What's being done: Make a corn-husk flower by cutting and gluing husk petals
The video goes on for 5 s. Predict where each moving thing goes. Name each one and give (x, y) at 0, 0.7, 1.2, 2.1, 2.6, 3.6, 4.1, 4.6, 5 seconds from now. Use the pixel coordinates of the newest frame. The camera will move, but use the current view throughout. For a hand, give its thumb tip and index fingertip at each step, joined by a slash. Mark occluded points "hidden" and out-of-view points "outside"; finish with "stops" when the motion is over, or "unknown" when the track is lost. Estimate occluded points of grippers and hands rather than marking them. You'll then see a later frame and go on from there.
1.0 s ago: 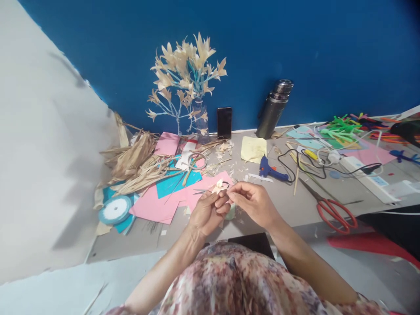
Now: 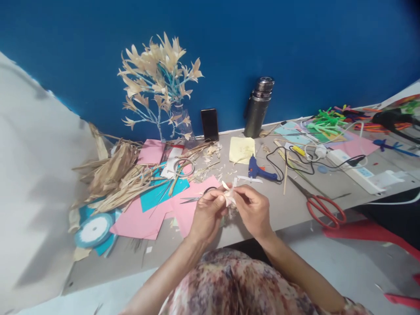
small corn-husk flower: (228, 195) (234, 181) (233, 159) (246, 158) (246, 159) (249, 163) (254, 164) (256, 167) (232, 164)
blue hot glue gun: (260, 171) (254, 168) (265, 160) (271, 162) (272, 163) (257, 163) (260, 166) stops
left hand: (227, 198)/(224, 201) (235, 175)/(232, 179) (231, 157)/(229, 157) (247, 153)/(245, 159) (247, 155)/(245, 160) (250, 160)/(246, 165) (254, 162)/(250, 164) (253, 166)/(250, 167) (230, 163)/(225, 166)
right hand: (233, 193)/(230, 194) (258, 176)/(257, 168) (267, 165)/(265, 162) (273, 170)/(265, 172) (272, 172)/(266, 171) (262, 170)/(259, 164) (252, 166)/(256, 166) (247, 167)/(255, 169) (259, 165)/(261, 165)

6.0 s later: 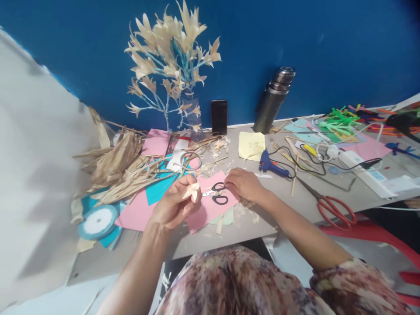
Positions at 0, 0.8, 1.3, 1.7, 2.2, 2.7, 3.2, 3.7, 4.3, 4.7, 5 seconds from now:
small corn-husk flower: (194, 191) (211, 215) (212, 218) (211, 229) (215, 235) (213, 237) (210, 239) (209, 240) (207, 244) (196, 226) (195, 218)
thin corn-husk strip: hidden (228, 200) (222, 208) (219, 216) (219, 226) (216, 230) (212, 234) hidden hidden hidden hidden
left hand: (190, 192)/(188, 195) (211, 212)/(212, 213) (206, 214)/(208, 214) (203, 221)/(207, 221) (207, 226)/(209, 227) (205, 227)/(209, 226) (201, 232)/(205, 229) (201, 231)/(204, 226) (201, 232)/(204, 227) (197, 224)/(197, 222) (199, 218)/(196, 217)
right hand: (227, 183)/(227, 187) (237, 203)/(238, 204) (231, 209)/(233, 213) (230, 215)/(230, 220) (230, 223)/(231, 229) (227, 225)/(231, 235) (227, 231)/(230, 241) (223, 233)/(224, 247) (222, 232)/(221, 242) (212, 220)/(209, 226) (203, 225)/(209, 230)

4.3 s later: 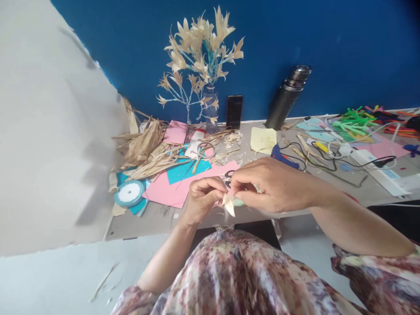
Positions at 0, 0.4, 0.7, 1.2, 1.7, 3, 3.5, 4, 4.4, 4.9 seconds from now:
small corn-husk flower: (228, 203) (218, 191) (218, 184) (217, 176) (219, 181) (208, 181) (210, 186) (210, 190) (211, 190) (211, 187)
left hand: (223, 195)/(224, 193) (220, 187)/(217, 190) (221, 184)/(217, 187) (222, 179)/(219, 188) (218, 177)/(215, 180) (208, 179)/(207, 185) (203, 183)/(205, 185) (204, 185)/(203, 184) (206, 187)/(207, 189) (209, 184)/(208, 188)
right hand: (241, 193)/(240, 201) (234, 182)/(231, 188) (225, 188)/(228, 195) (234, 175)/(229, 175) (224, 176)/(223, 186) (217, 173)/(216, 181) (213, 180)/(211, 188) (211, 183)/(210, 192) (213, 185)/(216, 194) (214, 182)/(215, 192)

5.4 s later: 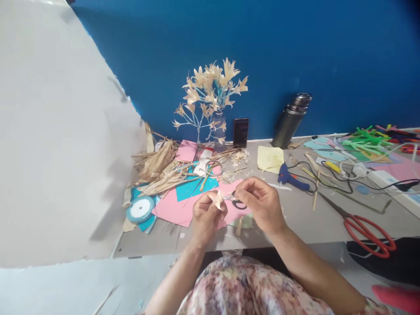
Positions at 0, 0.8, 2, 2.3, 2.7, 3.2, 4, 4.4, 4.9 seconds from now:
small corn-husk flower: (219, 200) (220, 199) (218, 197) (220, 200) (217, 203) (212, 198) (221, 208) (220, 211) (208, 215)
left hand: (220, 201)/(219, 208) (221, 200)/(220, 207) (218, 198)/(216, 204) (218, 200)/(215, 205) (218, 203)/(212, 209) (213, 201)/(212, 207) (218, 211)/(217, 211) (217, 214)/(216, 214) (215, 217)/(215, 216)
right hand: (235, 193)/(239, 194) (225, 198)/(223, 184) (221, 196)/(227, 190) (221, 197)/(227, 194) (220, 201)/(224, 199) (217, 199)/(223, 197) (222, 206)/(223, 205) (220, 209)/(222, 207) (229, 192)/(224, 197)

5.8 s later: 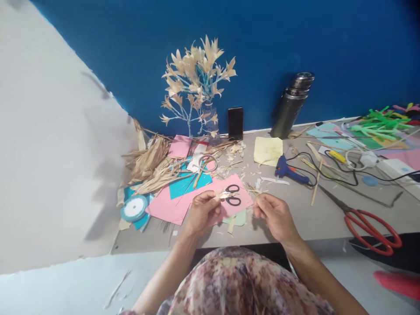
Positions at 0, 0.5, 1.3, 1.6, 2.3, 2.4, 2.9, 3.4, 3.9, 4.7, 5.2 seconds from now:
small corn-husk flower: (223, 195) (232, 195) (235, 207) (233, 206) (233, 200) (233, 200) (235, 209) (233, 207) (233, 209) (220, 194) (228, 217)
left hand: (221, 198)/(219, 200) (233, 197)/(230, 198) (235, 209)/(233, 208) (234, 209)/(232, 206) (235, 208)/(236, 207) (235, 209)/(235, 209) (234, 209)/(234, 209) (233, 205)/(234, 208) (235, 206)/(235, 213) (225, 199)/(223, 203) (228, 214)/(230, 217)
right hand: (257, 198)/(258, 214) (244, 191)/(241, 193) (236, 199)/(239, 207) (234, 198)/(238, 207) (239, 197)/(241, 207) (239, 198)/(241, 208) (237, 201)/(239, 211) (239, 193)/(236, 205) (236, 201)/(239, 211) (280, 204)/(282, 223) (258, 229)/(263, 238)

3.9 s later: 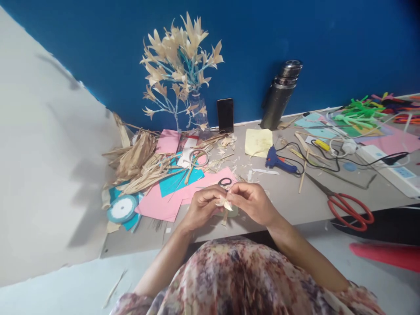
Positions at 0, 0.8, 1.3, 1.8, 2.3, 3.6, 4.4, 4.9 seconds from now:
small corn-husk flower: (225, 203) (211, 189) (220, 211) (231, 203) (158, 145) (199, 166) (199, 167) (206, 170)
thin stem stick: hidden hidden hidden hidden hidden hidden (231, 136) (213, 146)
left hand: (226, 200)/(227, 207) (217, 194)/(215, 197) (219, 209)/(222, 211) (228, 204)/(228, 204) (167, 152)/(166, 155) (195, 168)/(197, 173) (198, 168)/(199, 173) (204, 168)/(206, 175)
right hand: (227, 195)/(231, 205) (270, 194)/(272, 212) (250, 220)/(255, 228) (271, 214)/(273, 234) (250, 209)/(251, 213) (239, 138)/(238, 139) (234, 134)/(235, 137) (220, 144)/(223, 151)

